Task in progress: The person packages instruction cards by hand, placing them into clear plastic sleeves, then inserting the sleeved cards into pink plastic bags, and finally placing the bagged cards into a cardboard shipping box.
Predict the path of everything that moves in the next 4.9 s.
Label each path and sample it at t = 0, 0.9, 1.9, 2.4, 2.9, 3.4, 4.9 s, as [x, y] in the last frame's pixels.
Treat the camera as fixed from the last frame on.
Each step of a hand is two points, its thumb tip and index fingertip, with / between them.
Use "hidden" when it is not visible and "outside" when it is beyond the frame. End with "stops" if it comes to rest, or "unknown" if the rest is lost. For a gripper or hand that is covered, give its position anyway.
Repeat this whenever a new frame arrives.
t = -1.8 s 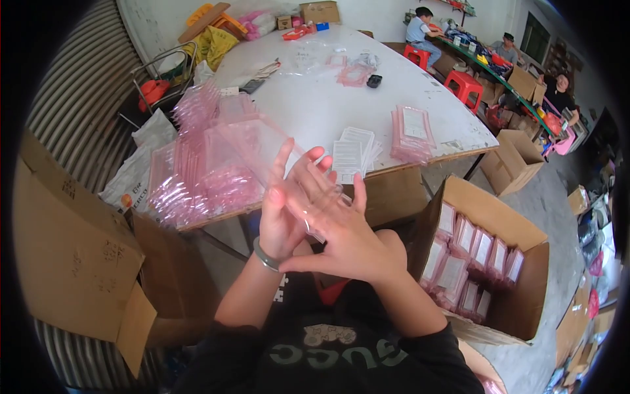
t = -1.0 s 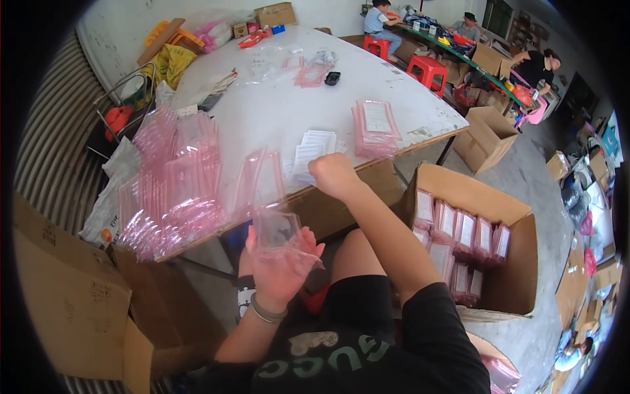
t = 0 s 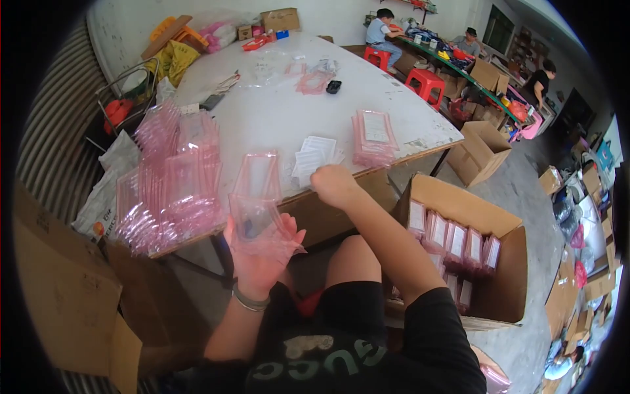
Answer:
clear pink-edged plastic sleeve: [261, 225] [260, 233] [294, 257] [275, 255] [273, 253] [271, 255] [271, 260]
white printed instruction card: [309, 165] [304, 169] [298, 173] [309, 255] [301, 335] [276, 336] [293, 316]
left hand: [225, 219]/[273, 206] [230, 224]/[274, 216] [264, 249]/[312, 253] [247, 245]/[285, 239] [253, 243]/[285, 245] [251, 242]/[283, 244] [256, 249]/[296, 252]
right hand: [322, 186]/[323, 185] [323, 173]/[323, 174] [310, 188]/[315, 186] [363, 257]/[360, 251] [338, 300]/[335, 297] [314, 312]/[310, 305] [329, 297]/[319, 293]

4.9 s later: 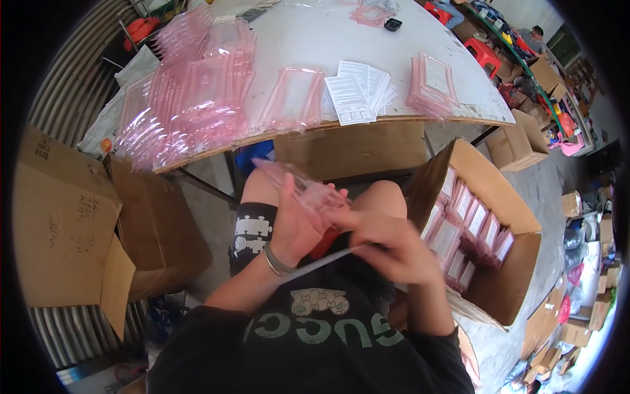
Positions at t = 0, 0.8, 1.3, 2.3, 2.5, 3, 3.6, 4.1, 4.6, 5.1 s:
clear pink-edged plastic sleeve: [298, 190] [297, 185] [308, 191] [346, 197] [387, 203] [492, 237] [477, 220] stops
white printed instruction card: [315, 265] [339, 221] [309, 194] [348, 196] [389, 204] [491, 236] [478, 219] stops
clear pink-edged plastic sleeve: [291, 99] [291, 99] [291, 99] [291, 99] [291, 99] [291, 99] [291, 99] [291, 99] [284, 90] [346, 154]
left hand: [282, 173]/[329, 185] [271, 173]/[322, 183] [286, 192]/[339, 187] [302, 195]/[335, 184] [328, 193]/[359, 192] [392, 211]/[393, 206] [360, 185]/[359, 173] [298, 82]/[302, 65] [281, 150]/[286, 137] [324, 127]/[383, 152]
right hand: [363, 250]/[354, 243] [389, 253]/[391, 241] [339, 252]/[332, 228] [341, 250]/[345, 240] [386, 271]/[394, 251] [498, 241]/[500, 246] [457, 206]/[466, 209] [392, 144]/[405, 116] [302, 96]/[304, 95] [395, 207]/[398, 186]

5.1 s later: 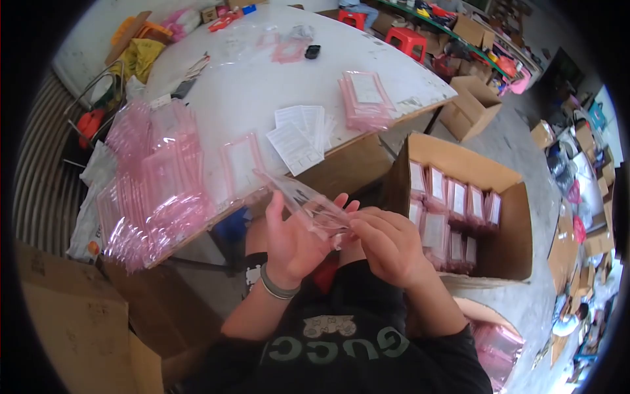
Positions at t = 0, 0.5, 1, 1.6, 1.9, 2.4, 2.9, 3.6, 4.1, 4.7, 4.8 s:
clear pink-edged plastic sleeve: [305, 204] [300, 214] [289, 210] [282, 201] [270, 204] [282, 218] [282, 237] [276, 237] [277, 235] [286, 240] [287, 235]
white printed instruction card: [293, 148] [293, 148] [293, 148] [293, 148] [293, 148] [290, 147] [343, 252] [325, 257] [334, 260] [290, 239] [288, 234]
left hand: [274, 192]/[333, 194] [267, 204]/[324, 196] [261, 213]/[301, 187] [291, 208]/[288, 184] [298, 261]/[294, 185] [254, 231]/[300, 207] [254, 236]/[302, 226] [250, 238]/[300, 226] [253, 237]/[306, 225] [279, 252]/[318, 231] [283, 255]/[321, 230]
right hand: [360, 239]/[353, 224] [357, 228]/[367, 221] [319, 282]/[324, 231] [312, 261]/[310, 209] [350, 221]/[317, 200] [311, 168]/[309, 160] [396, 233]/[393, 224] [374, 276]/[369, 259] [395, 278]/[386, 253] [334, 270]/[332, 254] [334, 267]/[331, 250]

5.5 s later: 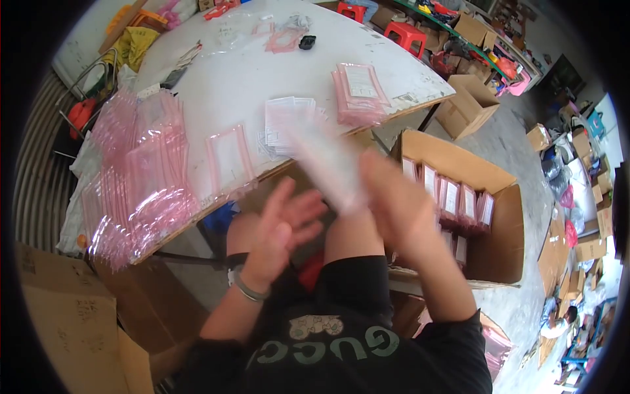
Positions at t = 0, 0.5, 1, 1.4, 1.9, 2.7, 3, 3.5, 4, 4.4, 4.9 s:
clear pink-edged plastic sleeve: [327, 165] [367, 75] [367, 75] [364, 77] [363, 42] [251, 209] [253, 208] [265, 197] [273, 193] [279, 151] [350, 81]
white printed instruction card: [327, 165] [367, 72] [367, 72] [364, 74] [363, 43] [252, 206] [254, 204] [266, 195] [273, 191] [282, 151] [350, 78]
left hand: [281, 222]/[296, 183] [247, 166]/[207, 150] [230, 189]/[231, 162] [227, 163]/[226, 153] [235, 159]/[256, 148] [227, 215]/[284, 174] [241, 230]/[301, 183] [245, 216]/[298, 175] [237, 210]/[296, 174] [253, 171]/[301, 152] [232, 170]/[202, 156]
right hand: [375, 194]/[367, 173] [356, 151]/[359, 132] [283, 223]/[278, 197] [369, 102]/[367, 91] [389, 50]/[386, 46] [318, 252]/[313, 231] [313, 250]/[311, 231] [317, 236]/[317, 221] [317, 235]/[314, 217] [334, 198]/[322, 170] [303, 176]/[294, 143]

